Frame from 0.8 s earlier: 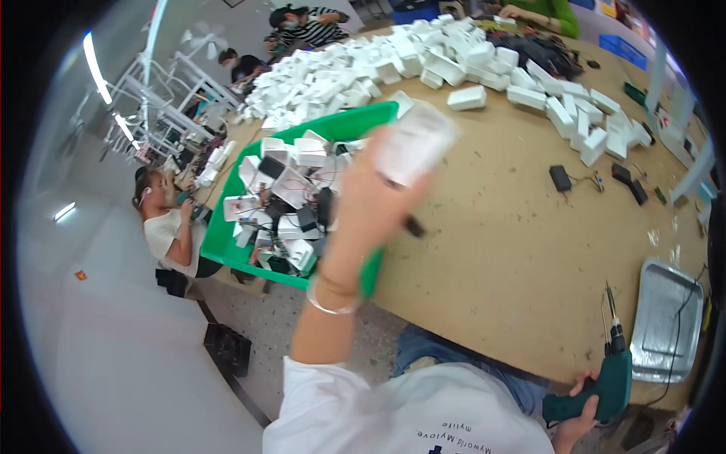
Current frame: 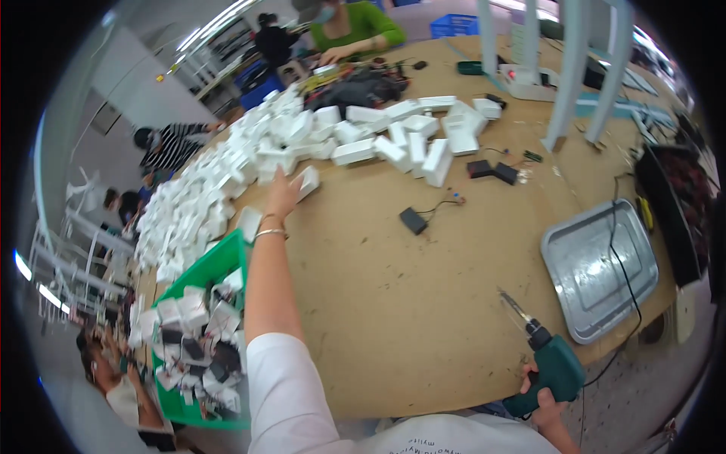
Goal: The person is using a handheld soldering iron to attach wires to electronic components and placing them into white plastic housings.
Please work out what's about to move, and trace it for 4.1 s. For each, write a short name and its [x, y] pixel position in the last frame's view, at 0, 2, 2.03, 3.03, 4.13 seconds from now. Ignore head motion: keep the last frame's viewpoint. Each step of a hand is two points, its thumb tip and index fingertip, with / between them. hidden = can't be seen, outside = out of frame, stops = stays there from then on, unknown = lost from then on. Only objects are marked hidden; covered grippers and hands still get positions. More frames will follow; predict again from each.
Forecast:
green soldering gun: [555, 363] [538, 384] [537, 385] [556, 362] [547, 359]
white plastic housing: [305, 183] [426, 306] stops
black battery with wires and circuit board: [414, 220] [414, 220] [414, 220] [414, 220] [355, 260]
pair of black wired batteries: [493, 171] [487, 158] [504, 189] [430, 137] hidden
left hand: [308, 178]/[291, 168] [529, 173]/[519, 158] [524, 175]/[514, 164] [426, 114]/[433, 112] [279, 251]/[298, 236]
right hand: [545, 389]/[535, 364] [518, 409]/[520, 373] [517, 410]/[519, 374] [544, 391]/[532, 359] [538, 386]/[528, 357]

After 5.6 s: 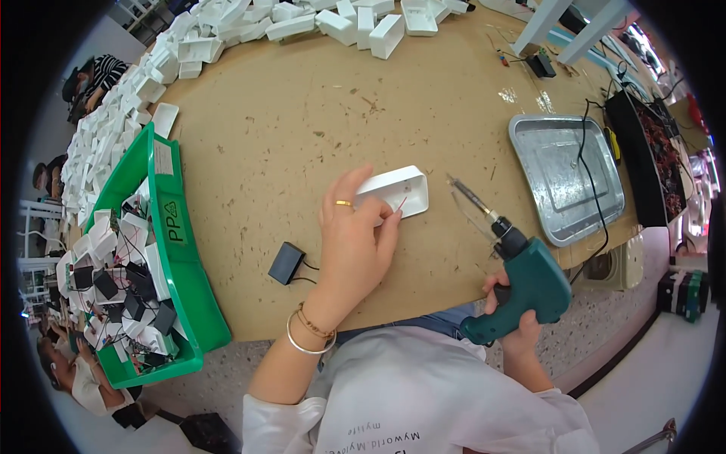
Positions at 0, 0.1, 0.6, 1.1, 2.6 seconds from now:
green soldering gun: [531, 278] [520, 286] [514, 285] [506, 276] [504, 271]
white plastic housing: [395, 193] [398, 189] [411, 187] [409, 185] [414, 188]
left hand: [396, 217]/[386, 216] [398, 215]/[389, 217] [401, 204]/[397, 204] [403, 205]/[400, 199] [400, 209]/[401, 199]
right hand: [533, 315]/[499, 273] [515, 326]/[489, 278] [502, 322]/[484, 276] [492, 314]/[483, 269] [489, 308]/[484, 264]

